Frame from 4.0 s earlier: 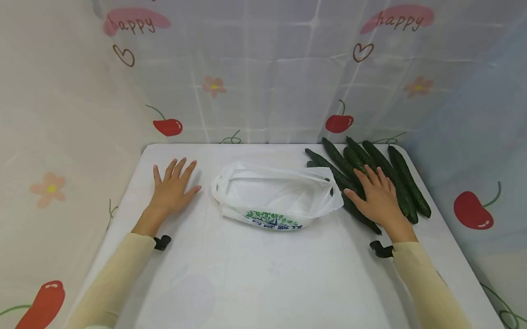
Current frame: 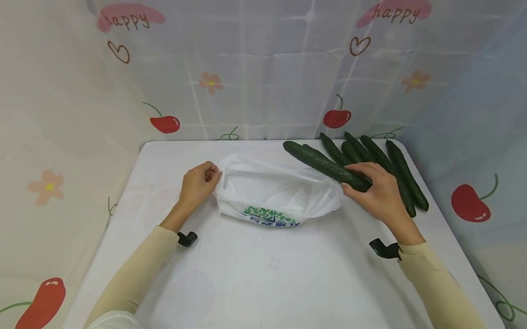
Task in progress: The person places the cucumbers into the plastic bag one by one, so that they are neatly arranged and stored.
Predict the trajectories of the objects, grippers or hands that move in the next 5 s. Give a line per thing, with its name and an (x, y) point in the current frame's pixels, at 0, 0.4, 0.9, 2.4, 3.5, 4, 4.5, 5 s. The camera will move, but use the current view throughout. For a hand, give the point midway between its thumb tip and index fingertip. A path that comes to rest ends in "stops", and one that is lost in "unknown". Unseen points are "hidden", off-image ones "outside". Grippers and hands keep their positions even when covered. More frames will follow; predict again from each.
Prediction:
dark green cucumber: (329, 167) (316, 168) (291, 173) (260, 183) (258, 181) (261, 182) stops
right hand: (350, 178) (337, 177) (312, 179) (268, 184) (273, 181) (279, 176) (284, 183) (330, 174)

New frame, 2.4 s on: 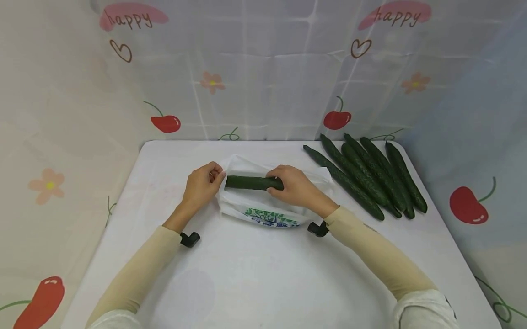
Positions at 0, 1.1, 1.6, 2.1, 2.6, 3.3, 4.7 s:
right hand: (269, 184) (274, 181) (280, 176) (285, 184) (331, 174) (366, 188) (357, 193)

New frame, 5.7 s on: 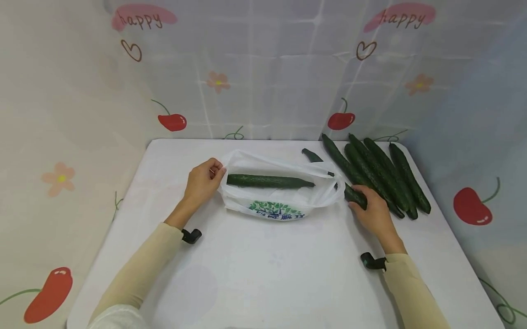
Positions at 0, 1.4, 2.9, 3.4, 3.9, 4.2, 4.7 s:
dark green cucumber: (345, 187) (348, 169) (334, 160) (316, 167) (297, 172) (285, 179) (269, 183)
right hand: (355, 196) (367, 184) (358, 175) (343, 179) (326, 180) (316, 184) (298, 186)

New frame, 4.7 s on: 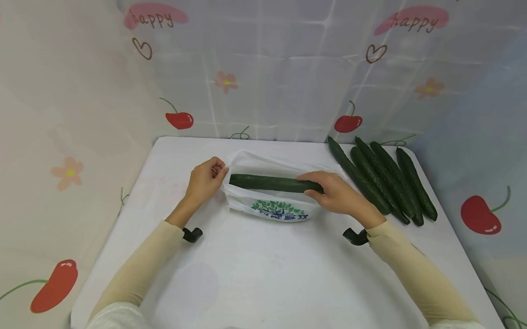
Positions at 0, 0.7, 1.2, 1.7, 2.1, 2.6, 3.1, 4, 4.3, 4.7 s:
right hand: (304, 187) (292, 188) (300, 185) (293, 186) (291, 187) (294, 189) (298, 186) (339, 176) (356, 176) (368, 182)

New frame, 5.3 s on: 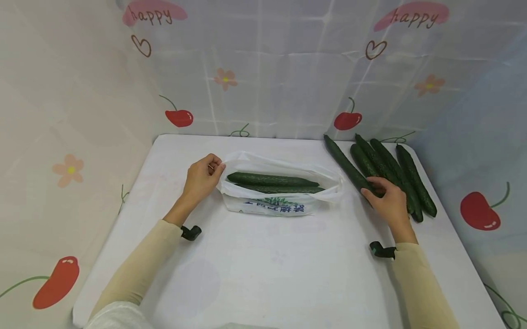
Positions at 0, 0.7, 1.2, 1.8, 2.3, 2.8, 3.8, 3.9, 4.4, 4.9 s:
dark green cucumber: (352, 173) (347, 172) (347, 172) (351, 167) (350, 164) (338, 166) (308, 176) (305, 177) (288, 179) (275, 178)
right hand: (368, 185) (362, 187) (363, 186) (369, 184) (372, 182) (365, 182) (337, 189) (334, 189) (317, 187) (301, 182)

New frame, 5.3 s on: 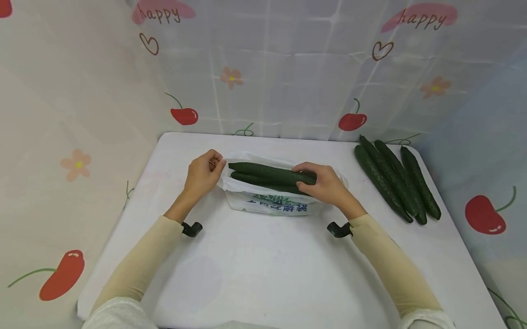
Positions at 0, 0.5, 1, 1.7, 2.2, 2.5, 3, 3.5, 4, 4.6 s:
right hand: (298, 178) (300, 172) (302, 171) (315, 171) (320, 166) (325, 167) (361, 169) (388, 183) (382, 187) (383, 190)

